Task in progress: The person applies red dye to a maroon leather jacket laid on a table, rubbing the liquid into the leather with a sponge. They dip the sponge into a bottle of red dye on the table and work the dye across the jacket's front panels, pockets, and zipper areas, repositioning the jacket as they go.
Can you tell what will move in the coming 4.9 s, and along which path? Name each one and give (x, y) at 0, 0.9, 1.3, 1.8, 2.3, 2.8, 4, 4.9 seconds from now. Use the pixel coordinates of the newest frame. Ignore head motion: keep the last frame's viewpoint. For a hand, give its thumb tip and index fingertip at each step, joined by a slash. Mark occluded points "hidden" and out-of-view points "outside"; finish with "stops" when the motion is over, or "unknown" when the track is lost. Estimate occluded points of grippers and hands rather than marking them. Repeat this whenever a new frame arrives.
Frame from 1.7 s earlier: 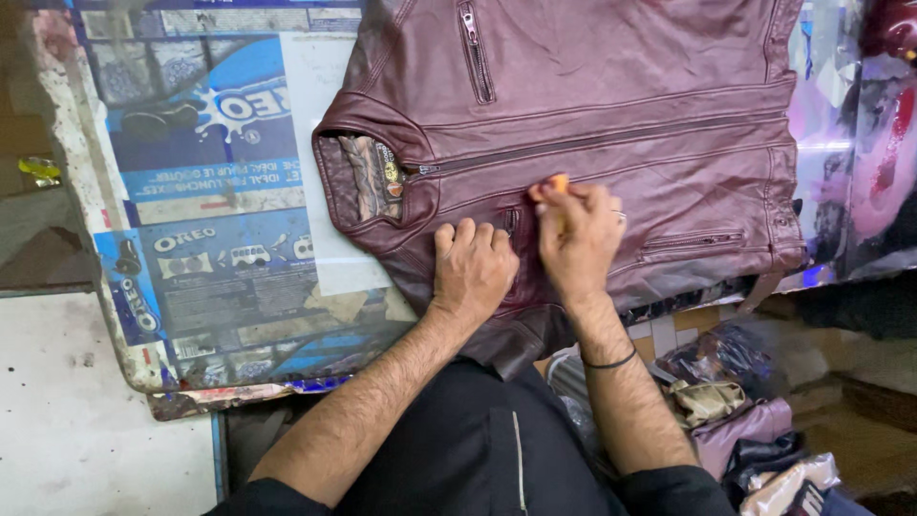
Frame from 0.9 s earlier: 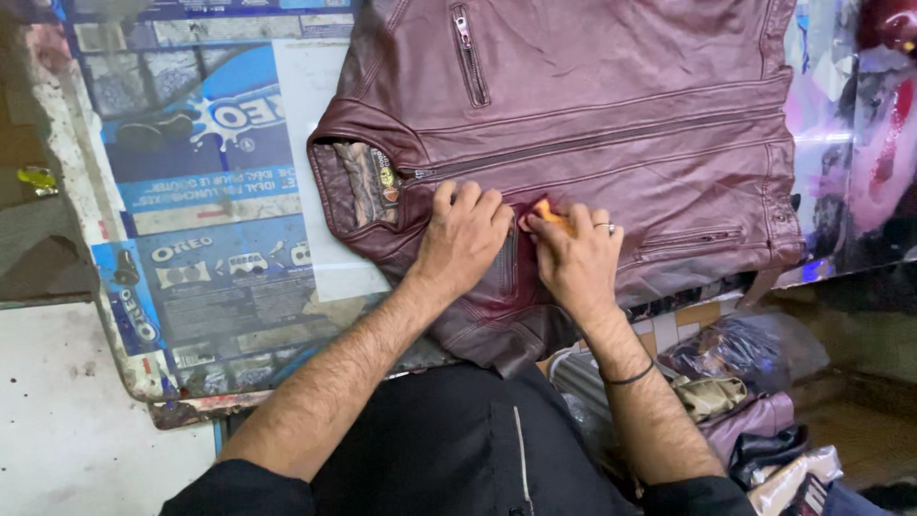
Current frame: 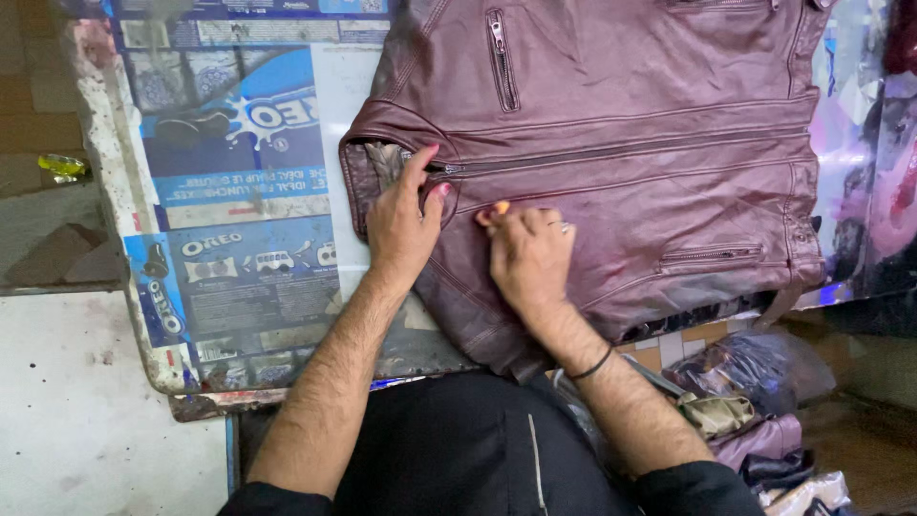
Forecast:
orange dye-stained sponge: (496, 212) (496, 204) (475, 208) (448, 238) (486, 199) (517, 193) (462, 283) (467, 261)
left hand: (444, 189)/(431, 148) (447, 191)/(428, 144) (441, 193)/(438, 139) (443, 190)/(426, 132) (443, 187)/(424, 132) (435, 196)/(440, 174) (436, 292)/(409, 221) (430, 265)/(384, 238)
right hand: (497, 230)/(494, 217) (488, 224)/(489, 216) (474, 231)/(464, 221) (466, 244)/(450, 236) (479, 224)/(472, 208) (513, 220)/(505, 206) (486, 298)/(457, 286) (495, 271)/(464, 264)

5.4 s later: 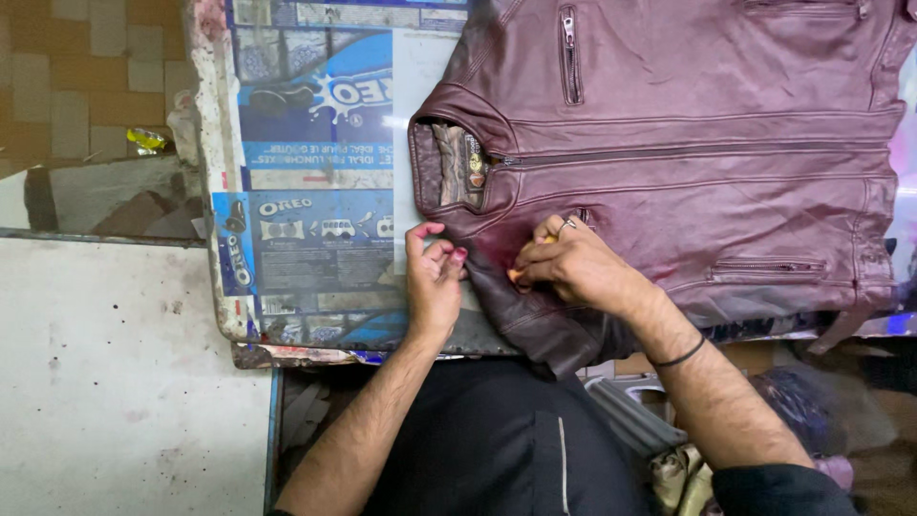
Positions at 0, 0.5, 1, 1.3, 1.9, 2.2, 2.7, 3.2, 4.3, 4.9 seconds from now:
orange dye-stained sponge: (520, 272) (537, 285) (510, 273) (553, 314) (532, 304) (557, 317) (594, 311) (699, 261) (582, 288) (587, 226)
left hand: (463, 249)/(442, 227) (458, 255)/(430, 231) (498, 306)/(463, 266) (498, 312)/(459, 268) (491, 314)/(458, 271) (491, 315)/(458, 272) (486, 310)/(433, 283) (496, 299)/(452, 276) (579, 327)/(535, 296) (556, 328)/(547, 313)
right hand: (543, 288)/(519, 282) (568, 301)/(534, 289) (535, 293)/(510, 282) (570, 324)/(546, 321) (550, 310)/(527, 305) (573, 333)/(557, 328) (609, 327)/(592, 311) (698, 277)/(705, 249) (598, 298)/(585, 290) (609, 253)/(582, 243)

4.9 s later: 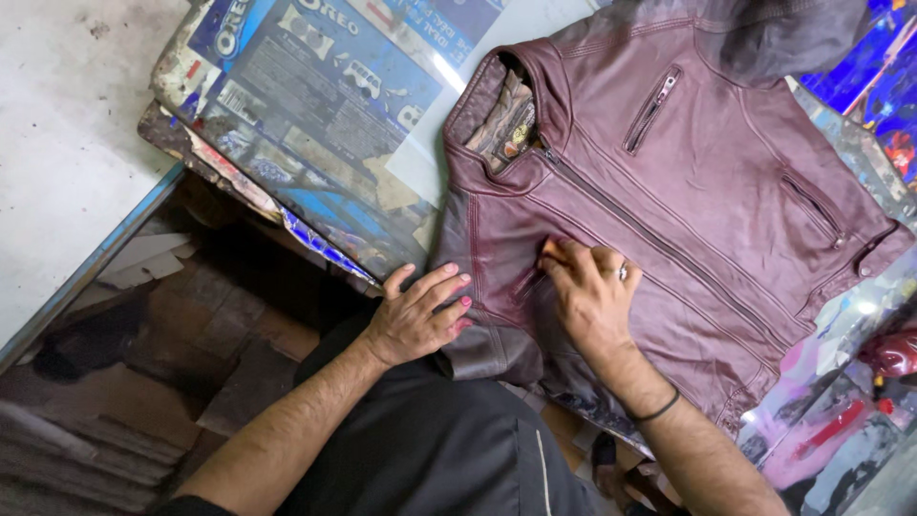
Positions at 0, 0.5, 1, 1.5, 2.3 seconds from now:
orange dye-stained sponge: (552, 252) (564, 235) (605, 240) (564, 243) (539, 294)
right hand: (552, 288)/(538, 264) (581, 259)/(562, 238) (592, 262)/(590, 241) (571, 265)/(564, 247) (546, 303)/(546, 290)

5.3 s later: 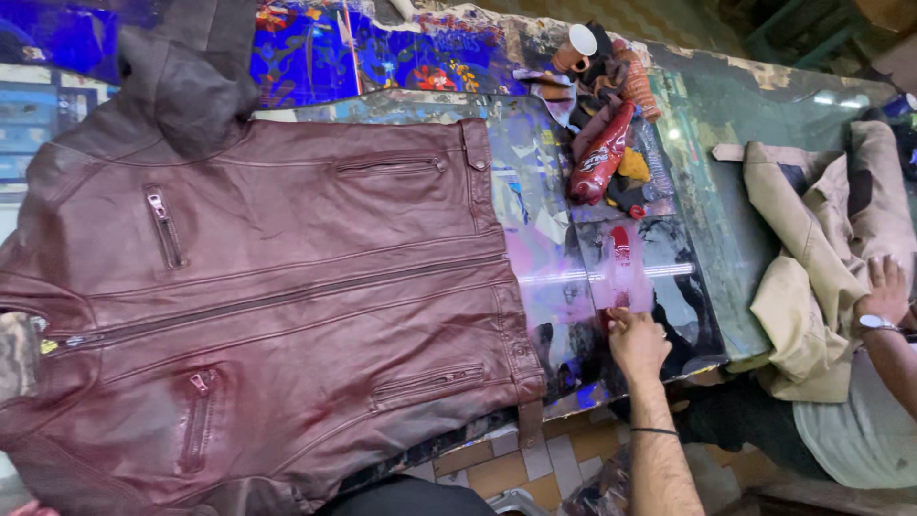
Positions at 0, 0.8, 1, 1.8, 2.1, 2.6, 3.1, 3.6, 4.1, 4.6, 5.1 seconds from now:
orange dye-stained sponge: (616, 317) (229, 431) (146, 432) (160, 367) (143, 435) (86, 430) (136, 390) (194, 351) (219, 339) (123, 391) (127, 407)
right hand: (617, 321)/(620, 310) (254, 452)/(242, 428) (176, 445)/(150, 432) (149, 395)/(132, 389) (161, 441)/(122, 431) (119, 430)/(96, 416) (151, 396)/(145, 384) (172, 380)/(167, 373) (221, 376)/(202, 361) (125, 429)/(95, 418) (142, 424)/(117, 418)

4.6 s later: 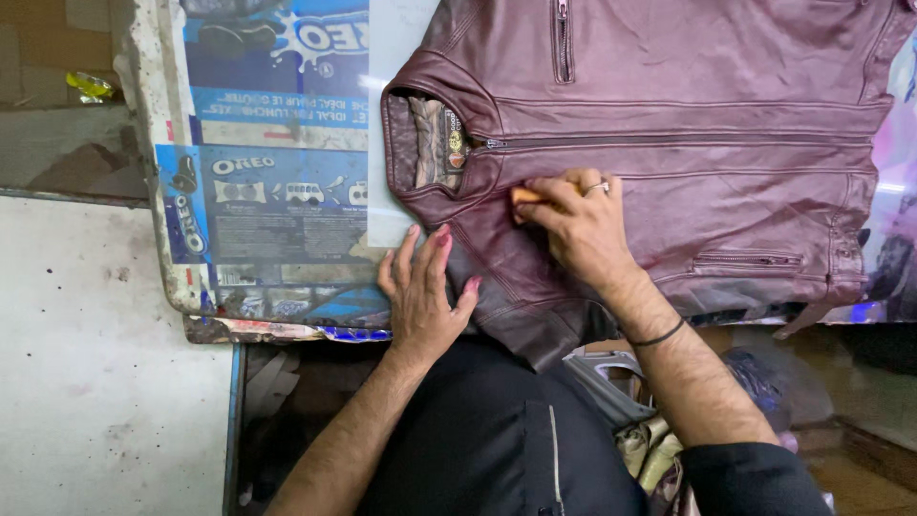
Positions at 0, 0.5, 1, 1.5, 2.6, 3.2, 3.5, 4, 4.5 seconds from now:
orange dye-stained sponge: (524, 202) (513, 217) (525, 276) (530, 285) (562, 281) (581, 273) (687, 276) (687, 223) outside
left hand: (474, 281)/(446, 237) (473, 281)/(442, 236) (467, 287)/(443, 238) (484, 311)/(439, 238) (481, 317)/(436, 236) (466, 317)/(429, 239) (463, 312)/(433, 248) (459, 299)/(430, 254) (459, 277)/(430, 241)
right hand: (522, 236)/(501, 221) (526, 235)/(505, 224) (555, 285)/(528, 267) (566, 293)/(537, 275) (585, 289)/(567, 274) (585, 301)/(575, 284) (671, 294)/(667, 280) (690, 241)/(694, 224) outside

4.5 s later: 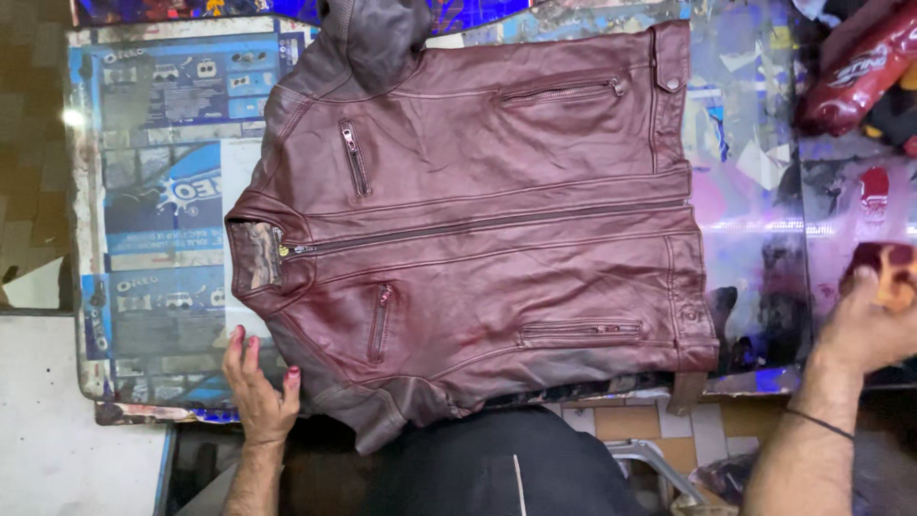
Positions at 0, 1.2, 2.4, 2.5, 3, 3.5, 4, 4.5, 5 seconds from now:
orange dye-stained sponge: (883, 274) (860, 304) stops
maroon leather jacket: (466, 229) (466, 229) (466, 229) (466, 229) (466, 229) (459, 237) (442, 135) (465, 142) (452, 146)
left hand: (297, 363)/(254, 333) (289, 359)/(249, 333) (341, 146)/(314, 112) (353, 122)/(323, 85) (378, 95)/(339, 64) (358, 87)/(344, 82) outside (331, 2)/outside (445, 363)/(454, 329)
right hand: (845, 277)/(875, 275) (864, 338)/(856, 322) (735, 384)/(753, 349) (731, 384)/(753, 351) (738, 368)/(757, 343) (746, 328)/(754, 314) (726, 250)/(751, 246) (732, 235)/(749, 231) (725, 232)/(750, 225)

